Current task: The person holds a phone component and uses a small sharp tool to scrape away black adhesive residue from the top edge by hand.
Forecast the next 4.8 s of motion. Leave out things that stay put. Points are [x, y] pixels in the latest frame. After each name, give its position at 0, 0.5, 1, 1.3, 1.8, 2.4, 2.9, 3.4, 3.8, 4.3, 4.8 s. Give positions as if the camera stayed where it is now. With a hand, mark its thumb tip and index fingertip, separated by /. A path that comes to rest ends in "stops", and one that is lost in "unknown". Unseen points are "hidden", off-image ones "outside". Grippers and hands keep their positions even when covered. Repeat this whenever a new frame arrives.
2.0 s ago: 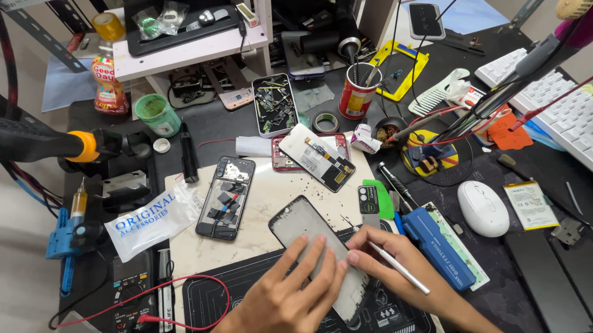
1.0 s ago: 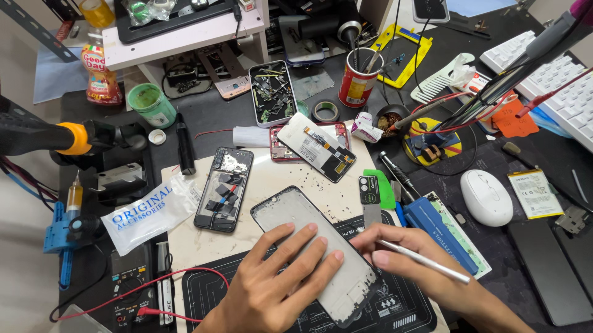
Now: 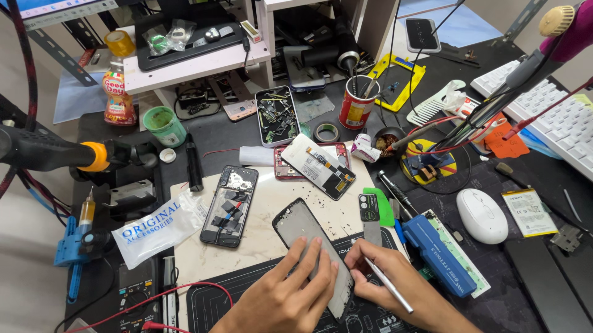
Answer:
gray phone frame with black edges: [313, 255] [311, 253] [311, 250] [342, 203] [319, 262] [308, 274] [310, 272] [320, 265] stops
silver precision knife: [385, 279] [384, 276] [394, 262] [429, 239] [406, 271] [428, 260] [433, 270] [401, 279] [390, 278] stops
left hand: [320, 291]/[328, 263] [315, 290]/[323, 256] [318, 286]/[330, 253] [327, 267]/[332, 229] [337, 308]/[333, 226] [310, 322]/[328, 236] [312, 312]/[332, 235] [332, 309]/[333, 241] [330, 303]/[331, 241] stops
right hand: [350, 280]/[353, 273] [355, 280]/[348, 269] [353, 264]/[352, 264] [387, 225]/[381, 225] [365, 255]/[365, 263] [390, 238]/[379, 239] [386, 255]/[382, 262] [360, 270]/[362, 270] [353, 272]/[355, 267] stops

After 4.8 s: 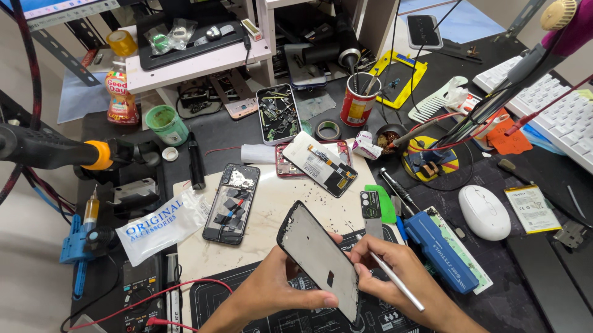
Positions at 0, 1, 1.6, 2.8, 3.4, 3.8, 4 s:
silver precision knife: [389, 273] [389, 271] [392, 269] [399, 265] [398, 268] [393, 275] [391, 275]
left hand: [331, 301]/[333, 239] [329, 301]/[332, 240] [324, 294]/[331, 239] [320, 294]/[328, 237] [322, 294]/[329, 237] [325, 297]/[331, 240] [327, 299]/[332, 241]

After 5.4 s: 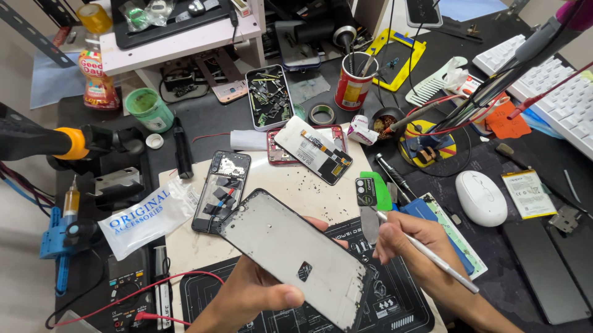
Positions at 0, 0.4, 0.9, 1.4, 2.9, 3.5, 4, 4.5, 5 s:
gray phone frame with black edges: [295, 259] [292, 265] [291, 270] [292, 288] [291, 285] [290, 282] [290, 281] [283, 270] [280, 261]
silver precision knife: [423, 249] [431, 269] [391, 298] [379, 302] [378, 297] [378, 297] [378, 295] [389, 281] [387, 275]
left hand: [296, 296]/[319, 226] [293, 308]/[317, 228] [311, 304]/[299, 248] [316, 310]/[298, 260] [312, 311]/[296, 258] [310, 308]/[298, 255] [310, 306]/[298, 255] [300, 295]/[289, 245] [297, 263]/[287, 235]
right hand: [383, 225]/[385, 252] [383, 267]/[376, 267] [360, 280]/[359, 272] [348, 288]/[354, 279] [349, 287]/[356, 280] [347, 285]/[353, 282] [348, 283]/[353, 280] [357, 269]/[354, 260] [357, 261]/[360, 255]

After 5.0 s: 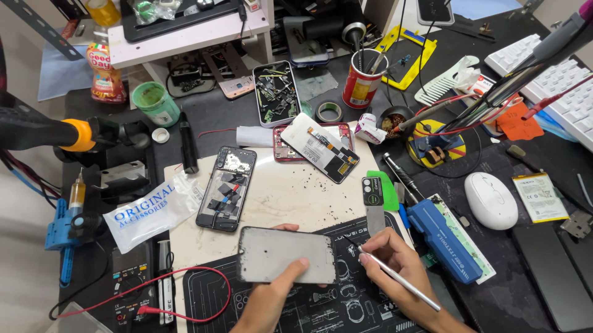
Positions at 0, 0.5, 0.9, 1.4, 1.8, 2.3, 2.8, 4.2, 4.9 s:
silver precision knife: [395, 276] [391, 275] [391, 271] [383, 270] [385, 273] [380, 281] [381, 292] stops
left hand: [303, 260]/[294, 232] [309, 266]/[296, 236] [310, 268]/[298, 237] [311, 267]/[300, 238] [310, 264]/[303, 233] [307, 260]/[299, 234] [306, 262]/[298, 236] [296, 261]/[297, 237] [299, 270]/[305, 244]
right hand: [364, 261]/[368, 254] [361, 260]/[360, 259] [365, 256]/[359, 254] [360, 261]/[360, 251] [361, 263]/[361, 257] [355, 271]/[358, 261] [354, 281]/[357, 271] [356, 287]/[352, 276] [356, 289]/[347, 276]

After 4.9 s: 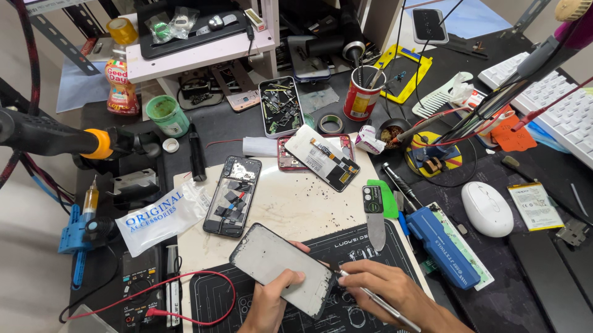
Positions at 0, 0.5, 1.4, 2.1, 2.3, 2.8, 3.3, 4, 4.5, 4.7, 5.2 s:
gray phone frame with black edges: [282, 269] [277, 266] [277, 266] [278, 268] [277, 268] [281, 274] [276, 270] [282, 283] [282, 284] [295, 292] [306, 288]
silver precision knife: [378, 300] [380, 296] [377, 306] [368, 298] [368, 300] [363, 303] [378, 301] [382, 293] [383, 293] [383, 268] [351, 244]
left hand: [298, 275]/[304, 250] [298, 268]/[297, 243] [298, 266]/[297, 243] [299, 269]/[297, 245] [297, 271]/[297, 246] [296, 281]/[304, 256] [297, 275]/[298, 248] [284, 284]/[304, 241] [283, 285]/[300, 236] [294, 300]/[321, 250] [302, 311]/[333, 268]
right hand: [354, 294]/[345, 281] [357, 288]/[352, 277] [351, 289]/[349, 274] [350, 293]/[348, 282] [349, 297]/[347, 286] [347, 308]/[341, 288] [355, 289]/[349, 274] [355, 276]/[351, 262] [355, 275]/[352, 263] [355, 253]/[345, 248] [322, 251]/[325, 251]

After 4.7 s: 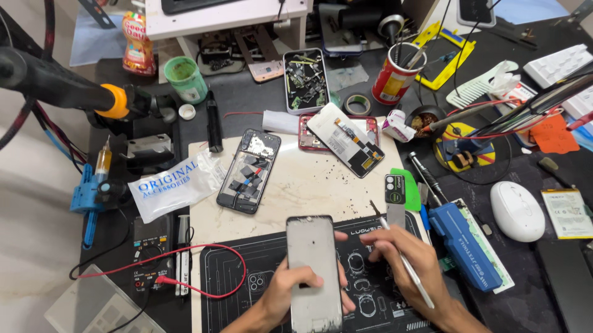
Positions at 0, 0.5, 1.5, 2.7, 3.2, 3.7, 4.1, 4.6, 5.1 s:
silver precision knife: [406, 260] [377, 232] [367, 235] [379, 229] [377, 231] [374, 237] [379, 237] [376, 233] [377, 232]
left hand: [313, 282]/[342, 235] [318, 293]/[351, 254] [317, 289]/[332, 263] [311, 293]/[348, 253] [314, 290]/[349, 251] [317, 288]/[336, 254] [316, 289]/[337, 253] [318, 293]/[343, 254] [316, 291]/[344, 253]
right hand: [377, 242]/[366, 235] [345, 236]/[348, 236] [345, 230]/[348, 226] [347, 222]/[361, 232] [345, 228]/[348, 238] [351, 240]/[354, 235] [348, 235]/[351, 237] [348, 234]/[350, 235] [347, 230]/[349, 235]

